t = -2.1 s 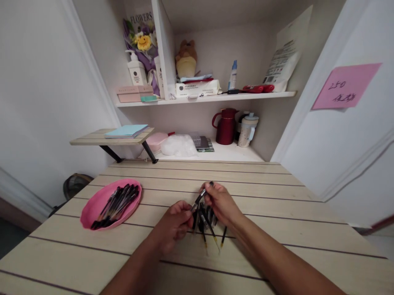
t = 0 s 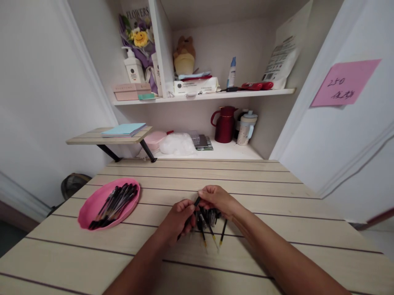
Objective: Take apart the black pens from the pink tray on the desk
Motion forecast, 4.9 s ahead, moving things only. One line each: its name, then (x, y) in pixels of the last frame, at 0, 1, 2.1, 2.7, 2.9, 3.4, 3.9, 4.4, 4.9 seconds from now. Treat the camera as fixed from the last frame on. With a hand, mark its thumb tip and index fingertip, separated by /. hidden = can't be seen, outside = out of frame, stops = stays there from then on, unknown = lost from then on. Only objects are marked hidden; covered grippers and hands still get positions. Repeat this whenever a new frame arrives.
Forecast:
black pen with clear barrel: (191, 213) (184, 220) (183, 223) (184, 224) (184, 224) (188, 223) (186, 222) (185, 217) (185, 209)
left hand: (196, 205)/(197, 211) (193, 213)/(194, 218) (195, 216)/(192, 218) (196, 217)/(194, 217) (196, 218)/(195, 218) (198, 216)/(195, 215) (193, 210)/(196, 221) (189, 211)/(191, 218) (186, 204)/(187, 203)
right hand: (199, 192)/(201, 197) (215, 177)/(217, 175) (223, 206)/(222, 205) (225, 199)/(224, 204) (224, 198)/(224, 204) (196, 208)/(200, 209) (196, 203)/(200, 204) (210, 189)/(210, 187) (211, 202)/(209, 202)

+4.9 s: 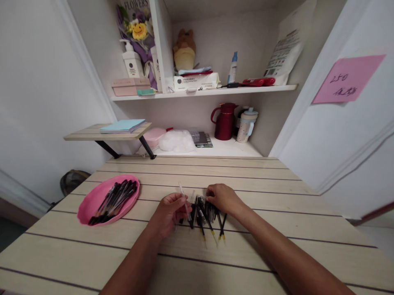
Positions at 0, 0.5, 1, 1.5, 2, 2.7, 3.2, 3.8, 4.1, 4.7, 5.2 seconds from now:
black pen with clear barrel: (185, 205) (184, 200) (181, 196) (177, 196) (177, 202) (176, 214) (176, 214) (176, 214) hidden hidden hidden
black pen with clear barrel: hidden hidden hidden hidden hidden hidden hidden (141, 184) (192, 202) (179, 226) (184, 217)
clear and black pen cap: hidden hidden hidden hidden hidden hidden hidden (149, 173) (198, 192) (202, 189) hidden
left hand: (186, 200)/(187, 200) (183, 196)/(182, 195) (182, 192)/(179, 190) (179, 191)/(177, 195) (178, 192)/(174, 196) (178, 202)/(173, 207) (129, 190)/(128, 190) (142, 194)/(140, 196) (193, 214)/(197, 210) (189, 215)/(196, 229) (190, 208)/(194, 211)
right hand: (210, 198)/(209, 198) (191, 215)/(195, 225) (193, 213)/(195, 213) (190, 213)/(193, 217) (186, 216)/(185, 224) (195, 218)/(193, 214) (202, 195)/(200, 199) (195, 191)/(195, 198) (195, 189)/(195, 197) (207, 178)/(205, 184) (220, 196)/(219, 199)

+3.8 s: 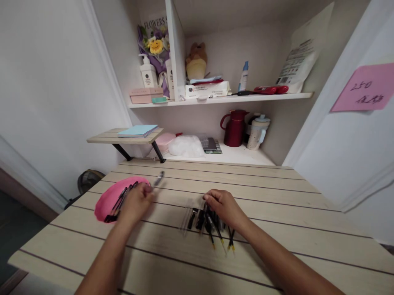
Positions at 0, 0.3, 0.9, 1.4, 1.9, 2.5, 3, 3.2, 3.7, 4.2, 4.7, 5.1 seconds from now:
black pen with clear barrel: (153, 186) (201, 207) (189, 229) (194, 221) (203, 223) (203, 221) (203, 220) (204, 221) (200, 228) (198, 225) (200, 225) (200, 223)
black ink refill: hidden hidden hidden hidden hidden hidden hidden hidden (218, 195) (235, 203) hidden hidden
clear and black pen cap: (160, 176) (208, 197) (212, 195) hidden hidden hidden hidden hidden hidden hidden hidden hidden
left hand: (153, 196)/(151, 197) (203, 219)/(207, 215) (199, 220)/(205, 235) (200, 213)/(203, 217) (212, 217)/(207, 217) (210, 209)/(211, 216) (206, 208)/(212, 216) (207, 208)/(212, 216) (206, 213)/(212, 222) (205, 209)/(210, 218) (215, 221)/(210, 225) (215, 231)/(209, 231)
right hand: (205, 196)/(204, 204) (205, 194)/(205, 203) (217, 183)/(216, 190) (230, 203)/(229, 206) (222, 194)/(228, 203) (210, 193)/(211, 197) (213, 194)/(208, 195) (210, 195)/(211, 200) (225, 181)/(225, 180) (227, 183)/(229, 183) (220, 184)/(219, 181) (230, 210)/(230, 208)

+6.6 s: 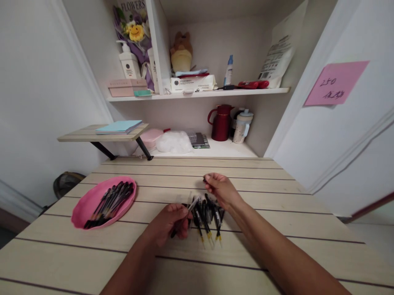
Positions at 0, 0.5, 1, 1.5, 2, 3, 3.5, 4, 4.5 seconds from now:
black pen with clear barrel: (186, 215) (177, 200) (177, 200) (177, 200) (175, 198) (174, 199) (176, 201) (164, 196) (168, 212)
left hand: (189, 207)/(191, 215) (179, 199)/(179, 203) (180, 199)/(179, 203) (180, 199)/(176, 200) (177, 197)/(172, 199) (176, 197)/(170, 199) (177, 197)/(173, 197) (168, 194)/(165, 197) (173, 206)/(171, 208)
right hand: (204, 178)/(206, 181) (191, 210)/(191, 208) (193, 202)/(194, 212) (187, 217)/(189, 218) (187, 215)/(190, 217) (184, 211)/(186, 222) (182, 211)/(183, 224) (187, 222)/(186, 222) (185, 227)/(180, 222)

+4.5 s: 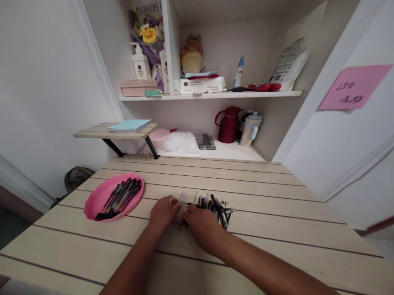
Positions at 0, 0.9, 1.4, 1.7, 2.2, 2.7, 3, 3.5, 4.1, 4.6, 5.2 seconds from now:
black pen with clear barrel: hidden hidden (131, 184) (191, 198) (190, 213) (193, 222) (196, 229) (203, 228) (209, 225) (209, 227) (202, 233)
clear and black pen cap: hidden hidden (136, 173) (196, 182) (241, 163) (234, 212) hidden hidden hidden hidden hidden
left hand: (179, 204)/(177, 206) (124, 195)/(122, 199) (134, 190)/(133, 186) (195, 206)/(192, 203) (194, 218)/(192, 218) (199, 217)/(200, 216) (204, 226)/(201, 219) (212, 230)/(206, 223) (210, 223)/(213, 229) (209, 224)/(212, 230) (206, 223)/(210, 229)
right hand: (192, 225)/(186, 220) (206, 212)/(204, 217) (204, 211)/(204, 216) (202, 179)/(195, 184) (241, 157)/(239, 161) (234, 216)/(235, 213) (237, 205)/(238, 210) (215, 202)/(217, 209) (222, 204)/(215, 203) (223, 207)/(216, 198) (225, 202)/(228, 203)

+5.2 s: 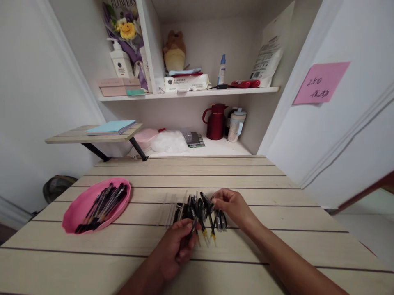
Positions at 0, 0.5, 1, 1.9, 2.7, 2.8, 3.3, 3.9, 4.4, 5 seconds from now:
black pen with clear barrel: (190, 234) (188, 235) (195, 233) (191, 231) (182, 226) (182, 226) (188, 230) (183, 218) (182, 218) (180, 221)
black ink refill: hidden hidden hidden (203, 210) (217, 212) (214, 217) (216, 227) hidden hidden hidden
left hand: (193, 223)/(198, 228) (192, 222)/(196, 226) (201, 228)/(200, 234) (196, 227)/(198, 231) (186, 220)/(187, 224) (187, 222)/(187, 224) (188, 220)/(190, 219) (183, 216)/(183, 214) (183, 216)/(182, 217) (184, 217)/(181, 220)
right hand: (212, 200)/(215, 200) (212, 221)/(212, 222) (202, 213)/(204, 215) (206, 211)/(206, 210) (218, 193)/(224, 199) (211, 198)/(218, 204) (211, 207)/(215, 209) (194, 233)/(199, 247) (192, 238)/(194, 247) (187, 242)/(195, 251)

